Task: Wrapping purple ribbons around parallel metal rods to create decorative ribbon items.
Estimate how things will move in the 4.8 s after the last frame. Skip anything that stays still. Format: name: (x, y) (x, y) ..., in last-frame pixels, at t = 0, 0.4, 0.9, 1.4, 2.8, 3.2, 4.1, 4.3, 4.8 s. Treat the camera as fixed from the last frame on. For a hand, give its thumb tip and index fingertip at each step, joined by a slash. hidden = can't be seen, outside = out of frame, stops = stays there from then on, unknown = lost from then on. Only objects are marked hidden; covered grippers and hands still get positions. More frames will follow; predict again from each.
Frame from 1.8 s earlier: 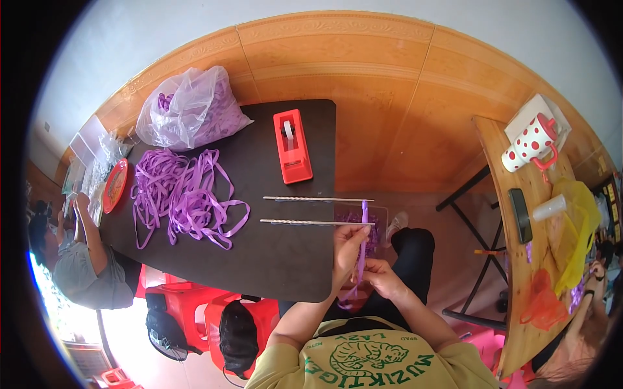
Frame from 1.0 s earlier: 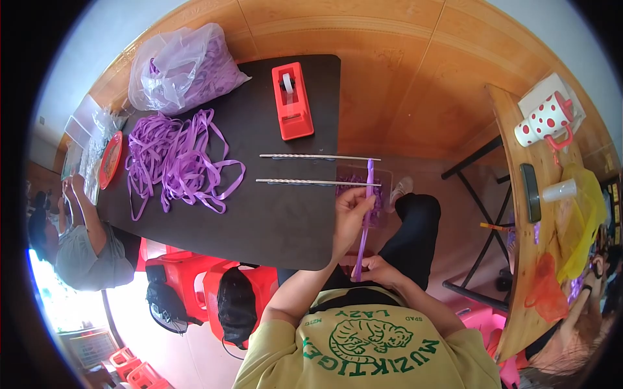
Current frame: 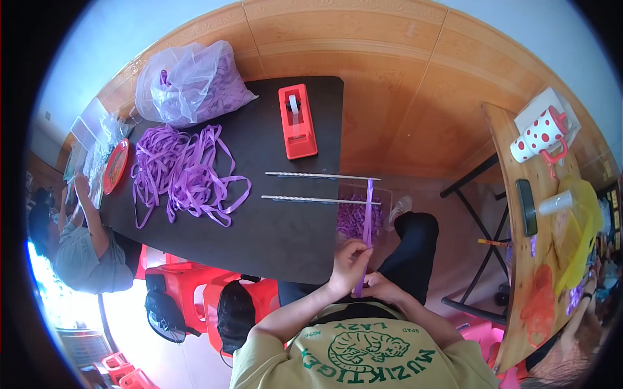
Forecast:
purple ribbon: (368, 231) (367, 229) (366, 234) (367, 223) (367, 214) (365, 217) (363, 219) (362, 219) (368, 164)
left hand: (369, 248)/(367, 247) (370, 226)/(372, 222) (368, 214)/(372, 208) (368, 223)/(375, 220) (371, 257)/(374, 263) (369, 167)/(370, 161) (372, 174)/(366, 174) (368, 173)/(365, 171) (361, 303)/(365, 301)
right hand: (354, 296)/(351, 291) (354, 296)/(352, 292) (354, 298)/(353, 295) (354, 291)/(351, 289) (361, 239)/(361, 228) (365, 247)/(359, 237) (365, 246)/(362, 239) (362, 248)/(361, 242) (365, 136)/(365, 140)

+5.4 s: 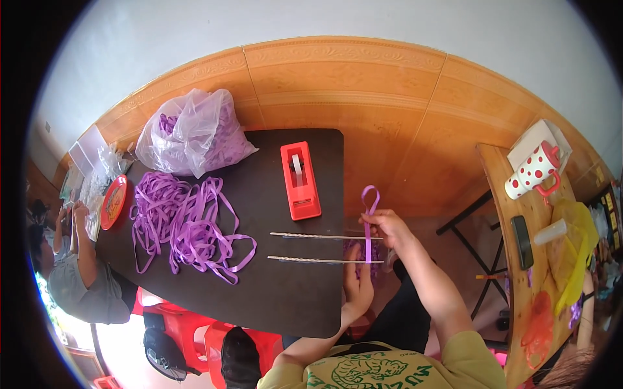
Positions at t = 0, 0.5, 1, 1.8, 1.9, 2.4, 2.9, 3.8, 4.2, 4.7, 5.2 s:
purple ribbon: (368, 233) (363, 249) (363, 259) (364, 266) (364, 267) (364, 270) (365, 273) (368, 236) (367, 243) (364, 250) (364, 249)
left hand: (364, 261)/(357, 245) (365, 243)/(369, 237) (362, 279)/(367, 276) (364, 300)/(372, 302) (363, 305)/(371, 305) (360, 314)/(368, 312) (361, 317)/(374, 316) (366, 268)/(368, 259) (367, 244)/(360, 229) (365, 252)/(367, 246) (366, 265)/(368, 261)
right hand: (364, 215)/(362, 218) (362, 246)/(358, 246) (389, 261)/(390, 255) (372, 285)/(367, 276) (371, 286)/(368, 278) (370, 295)/(365, 283) (370, 302)/(363, 289) (365, 209)/(364, 219) (362, 217)/(362, 225) (362, 253)/(356, 255) (379, 270)/(374, 273)

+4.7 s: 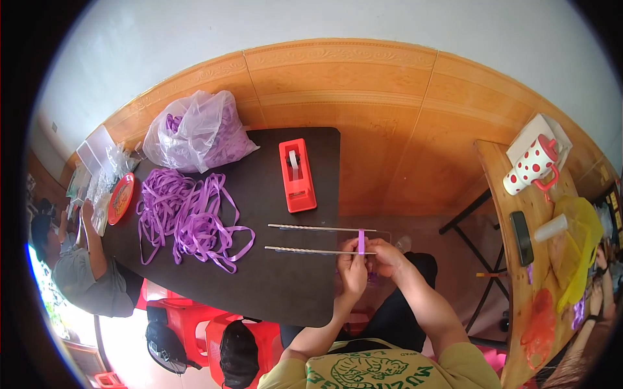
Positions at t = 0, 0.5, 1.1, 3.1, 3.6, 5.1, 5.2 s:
piece of clear tape: hidden hidden hidden (293, 178) (305, 192) (368, 237) (369, 236)
left hand: (362, 245)/(364, 239) (362, 257)/(364, 253) (359, 257)/(363, 255) (368, 253)/(372, 254) (370, 256)/(372, 251) (363, 258)/(367, 260) (363, 258)/(367, 260)
right hand: (360, 246)/(353, 248) (375, 263)/(371, 266) (378, 268)/(374, 271) (294, 179)/(299, 184) (305, 197)/(306, 201) (372, 236)/(376, 237) (371, 238)/(376, 237)

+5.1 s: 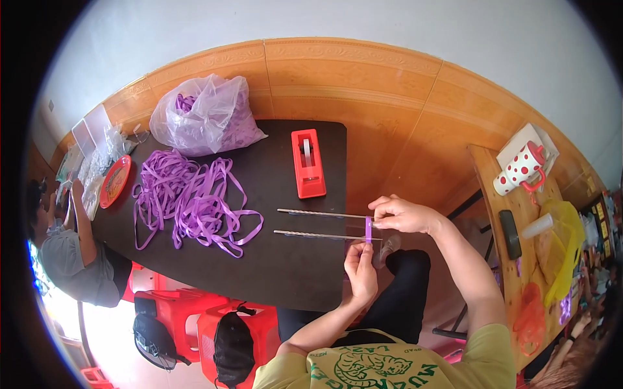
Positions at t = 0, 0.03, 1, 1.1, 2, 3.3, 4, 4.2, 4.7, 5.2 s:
right hand: (378, 224)/(381, 225) (377, 226)/(380, 226) (371, 230)/(382, 227) (371, 230)/(382, 228) (363, 218)/(382, 227) (388, 224)/(386, 229) (381, 227)/(379, 229) (377, 229)/(375, 230) (367, 232)/(357, 231) (361, 231)/(356, 233)

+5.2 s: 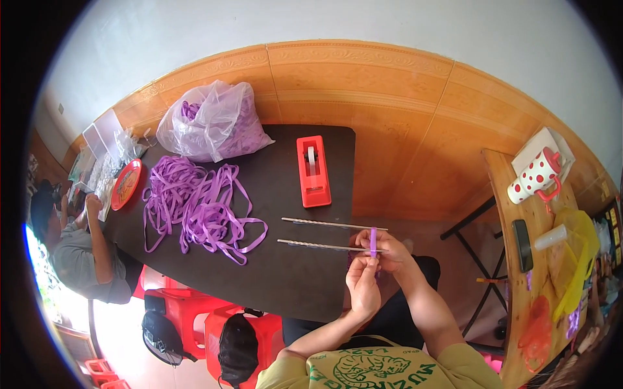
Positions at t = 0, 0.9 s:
right hand: (366, 240)/(361, 242) (380, 232)/(388, 220)

